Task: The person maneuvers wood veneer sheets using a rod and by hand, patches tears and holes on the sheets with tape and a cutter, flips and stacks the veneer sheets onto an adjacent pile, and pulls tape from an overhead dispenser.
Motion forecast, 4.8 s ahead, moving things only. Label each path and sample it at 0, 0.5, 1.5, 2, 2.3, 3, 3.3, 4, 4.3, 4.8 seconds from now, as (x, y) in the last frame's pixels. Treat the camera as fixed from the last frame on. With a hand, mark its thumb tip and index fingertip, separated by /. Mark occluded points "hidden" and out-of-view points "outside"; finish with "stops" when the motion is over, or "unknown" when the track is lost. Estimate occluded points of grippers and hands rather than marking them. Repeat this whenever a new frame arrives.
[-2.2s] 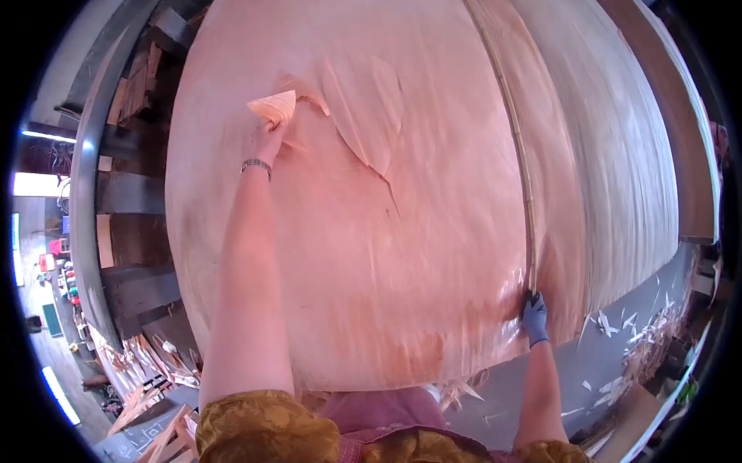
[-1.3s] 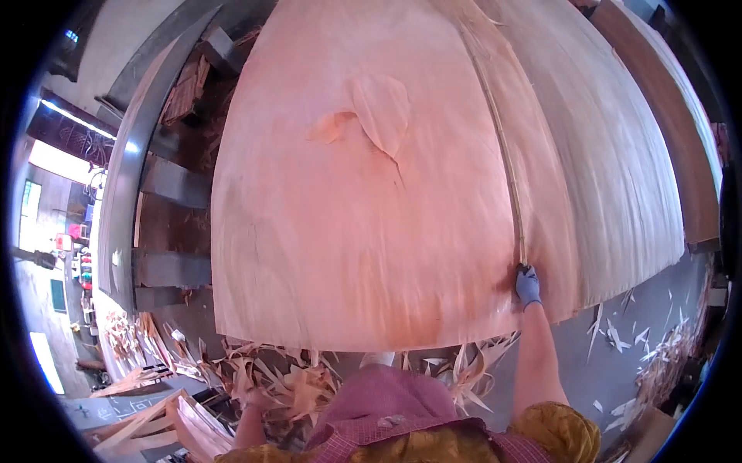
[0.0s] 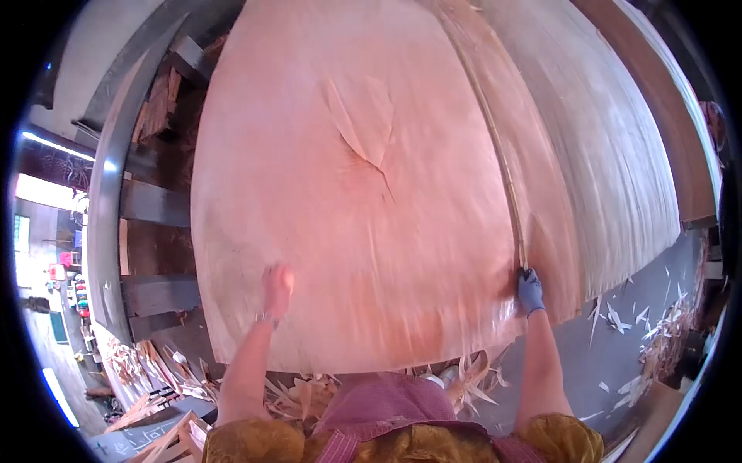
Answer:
long bamboo rod: (487, 116) (545, 238) (558, 305) (552, 303) (560, 329) (578, 326) (519, 335) (527, 312) (519, 306) (515, 308)
long ragged veneer strip: hidden (499, 14) (499, 14) (499, 14) (499, 14) (499, 14) (572, 34) (567, 29) (544, 17) (554, 22)
left hand: (285, 273)/(285, 270) (380, 437)/(373, 428) (538, 399)/(532, 402) (531, 408)/(526, 409) (538, 427)/(532, 430) (569, 395)/(563, 400) (530, 416)/(527, 421) (528, 407)/(522, 408) (519, 416)/(511, 417) (519, 405)/(514, 410)
right hand: (522, 271)/(525, 274) (527, 402)/(527, 405) outside outside outside outside outside outside stops

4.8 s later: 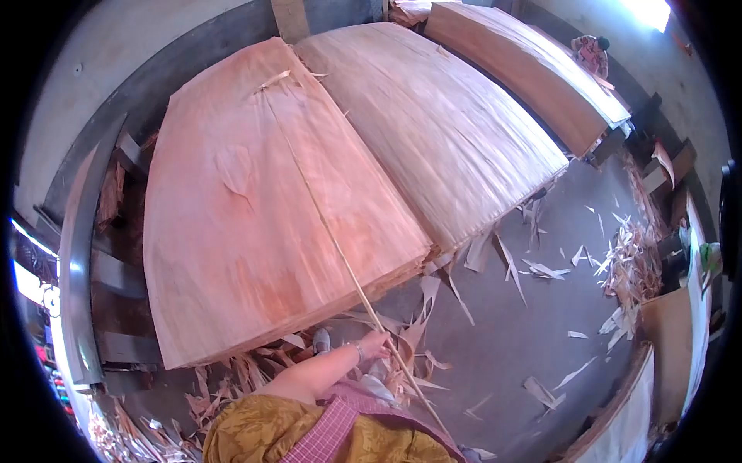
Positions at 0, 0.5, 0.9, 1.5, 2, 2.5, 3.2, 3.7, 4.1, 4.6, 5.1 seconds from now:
long bamboo rod: (339, 249) (328, 256) (342, 250) (331, 157) (296, 101) (305, 96) (311, 109) (312, 109) (310, 106) (318, 108) (317, 108)
long ragged veneer strip: (275, 80) (287, 85) (287, 90) (275, 86) (270, 76) (289, 88) (293, 87) (294, 92) (296, 89) (296, 97) (294, 99)
small metal cutter: hidden hidden hidden hidden (326, 160) (342, 147) (344, 159) (344, 157) (343, 157) (334, 128) (296, 95)
left hand: (391, 335)/(392, 344) (413, 388)/(414, 396) (406, 354)/(406, 365) (344, 259)/(346, 260) (308, 205)/(305, 197) (302, 182)/(300, 173) (296, 108)/(288, 102) (293, 105)/(291, 106) (299, 105)/(297, 105) stops
right hand: (452, 432)/(459, 428) (450, 430)/(457, 426) (448, 429)/(455, 425) (391, 301)/(399, 305) (324, 156)/(327, 165) (338, 143)/(345, 149) (341, 157)/(347, 161) (341, 156)/(347, 159) (341, 155)/(347, 159) (336, 129)/(339, 124) (300, 96)/(298, 88)

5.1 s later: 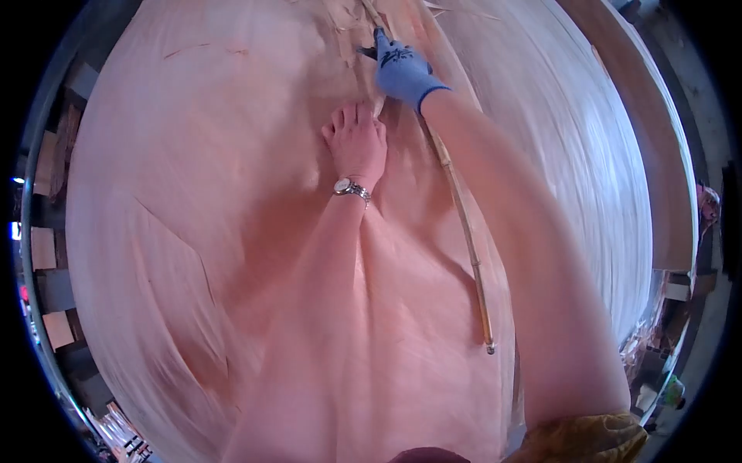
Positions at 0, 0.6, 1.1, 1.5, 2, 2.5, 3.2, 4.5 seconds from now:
long bamboo rod: (441, 150) (441, 150) (441, 150) (446, 150) (429, 163) (444, 176) (453, 413) hidden
long ragged veneer strip: (362, 69) (363, 82) (386, 100) (392, 102) (385, 104) (439, 361) outside hidden
small metal cutter: (369, 52) (369, 46) (394, 61) (482, 328) (450, 328) (450, 325) outside outside
left hand: (376, 122)/(366, 110) (380, 120)/(371, 109) (383, 118)/(378, 122) (384, 121)/(379, 126) (382, 119)/(373, 123) (418, 378)/(423, 363) outside outside
right hand: (384, 63)/(383, 31) (380, 53)/(374, 33) (401, 72)/(401, 40) (480, 328)/(506, 297) (454, 327)/(470, 297) (453, 328)/(472, 300) outside/(461, 460) outside

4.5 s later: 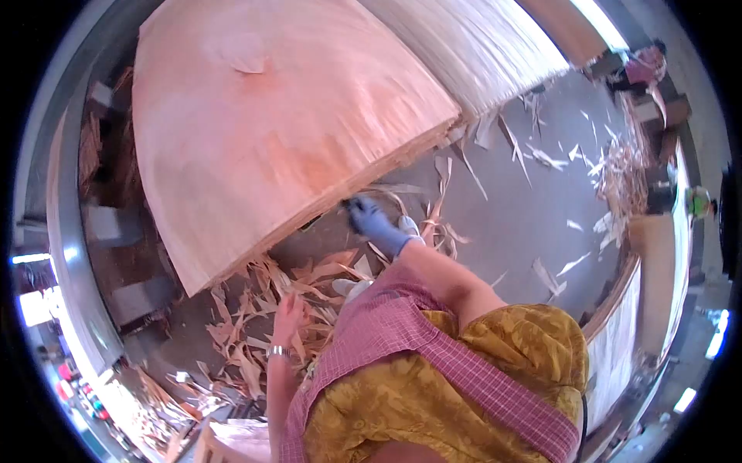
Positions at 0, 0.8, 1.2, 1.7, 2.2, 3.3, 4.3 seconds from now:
long bamboo rod: hidden (293, 105) (296, 99) (287, 100) (290, 97) (289, 98) (269, 70)
small metal cutter: (347, 204) (405, 153) (416, 153) (406, 151) (408, 148) (414, 152) hidden
left hand: (301, 299)/(300, 295) (331, 212)/(330, 216) (335, 210)/(334, 214) (326, 214)/(327, 217) (332, 213)/(331, 217) (329, 209)/(329, 215) (263, 336)/(263, 333)
right hand: (344, 207)/(344, 204) (403, 149)/(401, 153) (416, 149)/(414, 154) (405, 148)/(405, 152) (407, 146)/(407, 150) (416, 149)/(413, 152) (319, 185)/(322, 193)

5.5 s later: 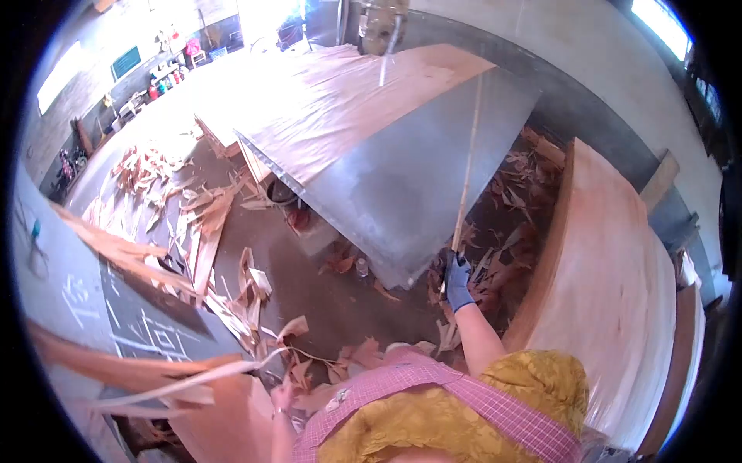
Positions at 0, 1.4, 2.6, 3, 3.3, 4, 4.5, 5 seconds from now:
long bamboo rod: (472, 150) (261, 69) hidden hidden (216, 82) (212, 74) (212, 105) (281, 127)
small metal cutter: (444, 286) hidden (250, 109) (245, 100) (244, 96) (239, 79) (257, 137) (330, 156)
large veneer sheet with a hole: (342, 110) (260, 68) (254, 86) (254, 75) (253, 70) (250, 59) (265, 67) (318, 69)
left hand: (290, 382)/(290, 393) (240, 129)/(237, 139) (242, 113)/(241, 117) (227, 105)/(226, 110) (233, 138)/(235, 145) (229, 112)/(230, 112) (220, 118)/(217, 121) (260, 127)/(258, 128)
right hand: (451, 250)/(451, 257) (263, 106)/(275, 102) (248, 111)/(252, 113) (244, 101)/(245, 106) (242, 99)/(241, 102) (237, 81)/(240, 83) (252, 135)/(255, 142) (324, 149)/(330, 159)

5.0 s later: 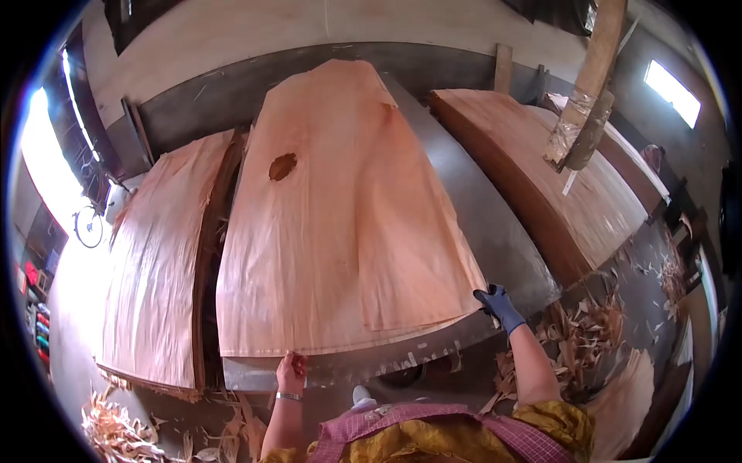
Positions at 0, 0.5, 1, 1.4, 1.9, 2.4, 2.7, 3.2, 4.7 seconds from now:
long bamboo rod: (495, 321) (508, 310) (492, 306) (458, 188) (498, 208) (495, 230) (437, 224) (430, 237) (430, 237)
small metal cutter: (492, 289) (514, 285) hidden hidden hidden hidden hidden hidden (535, 291)
large veneer sheet with a hole: (336, 208) (376, 204) (387, 206) (388, 210) (408, 207) (413, 209) (395, 204) (373, 215) (373, 215)
white tape strip: (569, 182) (569, 182) (569, 182) (569, 182) (569, 182) (569, 182) (569, 182) (569, 182) (553, 204)
left hand: (289, 352)/(293, 356) (329, 345)/(334, 347) (336, 346)/(340, 350) (334, 346)/(338, 349) (333, 345)/(337, 348) (323, 346)/(330, 353) (330, 354)/(335, 358) (301, 356)/(305, 357) (577, 205)/(574, 207)
right hand: (475, 292)/(481, 292) (506, 281)/(508, 291) (500, 315)/(505, 318) (496, 298)/(499, 305) (546, 305)/(551, 309) (530, 316)/(535, 320) (482, 308)/(486, 315) (570, 184)/(567, 182) (532, 290)/(526, 291)

